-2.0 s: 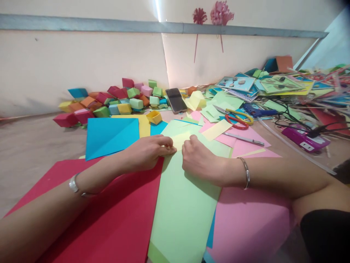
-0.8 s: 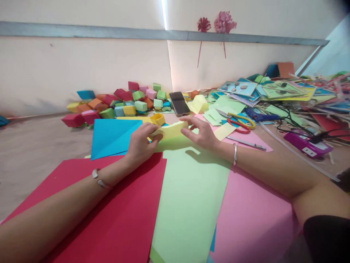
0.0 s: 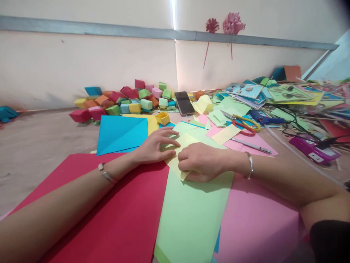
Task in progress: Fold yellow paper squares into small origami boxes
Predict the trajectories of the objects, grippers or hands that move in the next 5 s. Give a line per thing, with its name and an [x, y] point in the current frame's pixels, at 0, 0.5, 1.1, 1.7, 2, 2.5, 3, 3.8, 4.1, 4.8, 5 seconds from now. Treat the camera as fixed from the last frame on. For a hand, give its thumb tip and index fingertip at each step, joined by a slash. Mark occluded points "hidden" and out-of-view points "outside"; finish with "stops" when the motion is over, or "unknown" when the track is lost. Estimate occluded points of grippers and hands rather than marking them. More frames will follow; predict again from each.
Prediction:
pale yellow paper square: [182, 152] [185, 150] [183, 147] [184, 148] [184, 149] [185, 148] [186, 147] [189, 148] [188, 148] [194, 144] [190, 143]
left hand: [176, 150]/[179, 147] [175, 149]/[182, 145] [174, 161]/[173, 170] [178, 161]/[175, 171] [179, 158]/[172, 168] [180, 159]/[173, 168] [179, 162]/[183, 168] [178, 162]/[190, 165] [175, 164]/[181, 170] [183, 171]/[189, 162] [181, 165]/[186, 155]
right hand: [187, 174]/[192, 173] [191, 160]/[200, 164] [191, 157]/[196, 160] [192, 156]/[198, 160] [192, 157]/[199, 160] [191, 156]/[198, 160] [191, 158]/[197, 156] [204, 164]/[209, 159] [203, 165]/[209, 158] [210, 138]/[202, 140] [214, 138]/[196, 134]

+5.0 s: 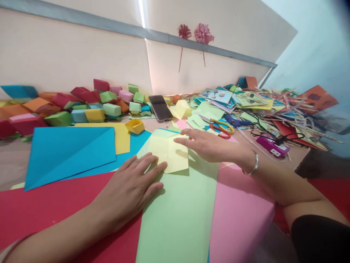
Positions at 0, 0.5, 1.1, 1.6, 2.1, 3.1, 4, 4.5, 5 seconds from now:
pale yellow paper square: [170, 153] [168, 152] [169, 152] [168, 152] [167, 151] [171, 151] [168, 157] [167, 161] [165, 159]
left hand: [161, 180]/[166, 166] [162, 186]/[164, 177] [164, 188]/[165, 175] [162, 184]/[169, 175] [163, 185]/[174, 173] [161, 181]/[169, 175] [155, 167]/[156, 168] [155, 172]/[155, 177] [156, 177]/[159, 181]
right hand: [195, 144]/[176, 142] [181, 158]/[184, 161] [179, 158]/[185, 159] [178, 159]/[184, 159] [174, 164]/[180, 155] [193, 150]/[191, 151] [184, 163]/[180, 166] [176, 170]/[182, 169] [171, 163]/[180, 163]

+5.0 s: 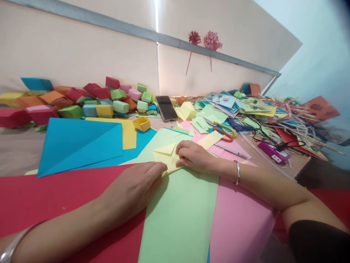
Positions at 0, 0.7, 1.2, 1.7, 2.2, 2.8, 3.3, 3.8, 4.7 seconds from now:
left hand: [161, 173]/[163, 178] [163, 177]/[168, 178] [166, 179]/[175, 173] [173, 181]/[178, 170] [167, 184]/[170, 180] [164, 173]/[165, 173] [160, 165]/[158, 170] [160, 167]/[160, 170] [161, 176]/[162, 178]
right hand: [174, 162]/[183, 162] [173, 163]/[183, 161] [172, 166]/[181, 158] [186, 164]/[191, 158] [185, 164]/[192, 157] [197, 151]/[177, 149] [185, 158]/[181, 163] [183, 163]/[184, 163] [175, 162]/[184, 163]

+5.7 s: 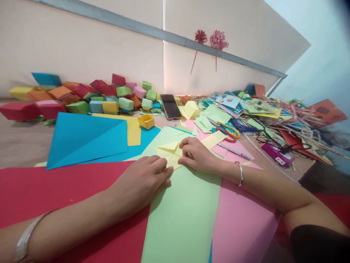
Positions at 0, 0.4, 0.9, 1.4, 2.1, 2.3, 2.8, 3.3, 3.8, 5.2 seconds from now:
pale yellow paper square: [172, 154] [172, 153] [176, 153] [173, 154] [173, 154] [172, 155] [169, 156] [169, 152] [168, 141] [170, 147]
left hand: [168, 177]/[171, 172] [169, 176]/[170, 173] [173, 178]/[175, 171] [170, 180]/[169, 176] [166, 172]/[169, 173] [166, 167]/[166, 170] [160, 158]/[158, 162] [159, 154]/[157, 157] [160, 152]/[152, 157] [167, 150]/[161, 139]
right hand: [178, 160]/[186, 160] [174, 166]/[180, 153] [187, 163]/[189, 154] [188, 158]/[189, 159] [189, 162]/[192, 171] [185, 160]/[187, 169] [177, 157]/[179, 160] [179, 149]/[182, 154] [181, 149]/[180, 149] [179, 151]/[183, 151]

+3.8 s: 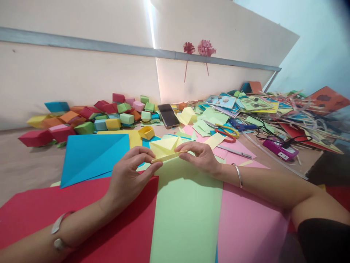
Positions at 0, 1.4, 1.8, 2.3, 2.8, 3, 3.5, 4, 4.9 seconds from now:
pale yellow paper square: [166, 150] [170, 155] [170, 155] [169, 155] [171, 156] [171, 159] [171, 159] [171, 158] [146, 152]
left hand: [159, 160]/[153, 166] [166, 158]/[161, 148] [168, 162]/[164, 153] [166, 160]/[164, 152] [165, 161]/[164, 166] [163, 159]/[165, 160] [157, 160]/[167, 160] [158, 162]/[162, 162] [156, 150]/[160, 149]
right hand: [178, 156]/[179, 156] [178, 157]/[182, 157] [177, 159]/[183, 159] [176, 158]/[179, 159] [176, 156]/[179, 156] [176, 158]/[172, 158] [183, 157]/[177, 158] [179, 159]/[175, 157] [161, 161]/[163, 167]

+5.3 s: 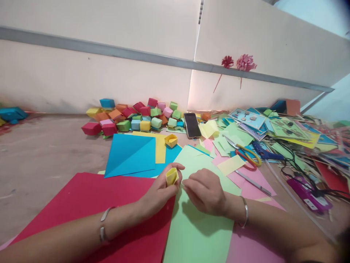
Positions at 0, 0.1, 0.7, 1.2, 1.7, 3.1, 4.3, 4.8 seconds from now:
pale yellow paper square: [172, 177] [176, 181] [180, 196] [186, 183] [185, 182] [184, 182] [185, 185] [185, 186]
left hand: [180, 187]/[182, 172] [177, 194]/[184, 177] [190, 197]/[191, 194] [187, 188]/[186, 200] [182, 184]/[180, 189] [182, 182]/[181, 185] [180, 184]/[181, 189] [179, 184]/[179, 190]
right hand: [186, 186]/[183, 185] [193, 178]/[184, 178] [183, 193]/[183, 196] [194, 178]/[194, 183] [187, 197]/[188, 186] [187, 184]/[188, 186] [183, 190]/[185, 185] [184, 190]/[188, 189]

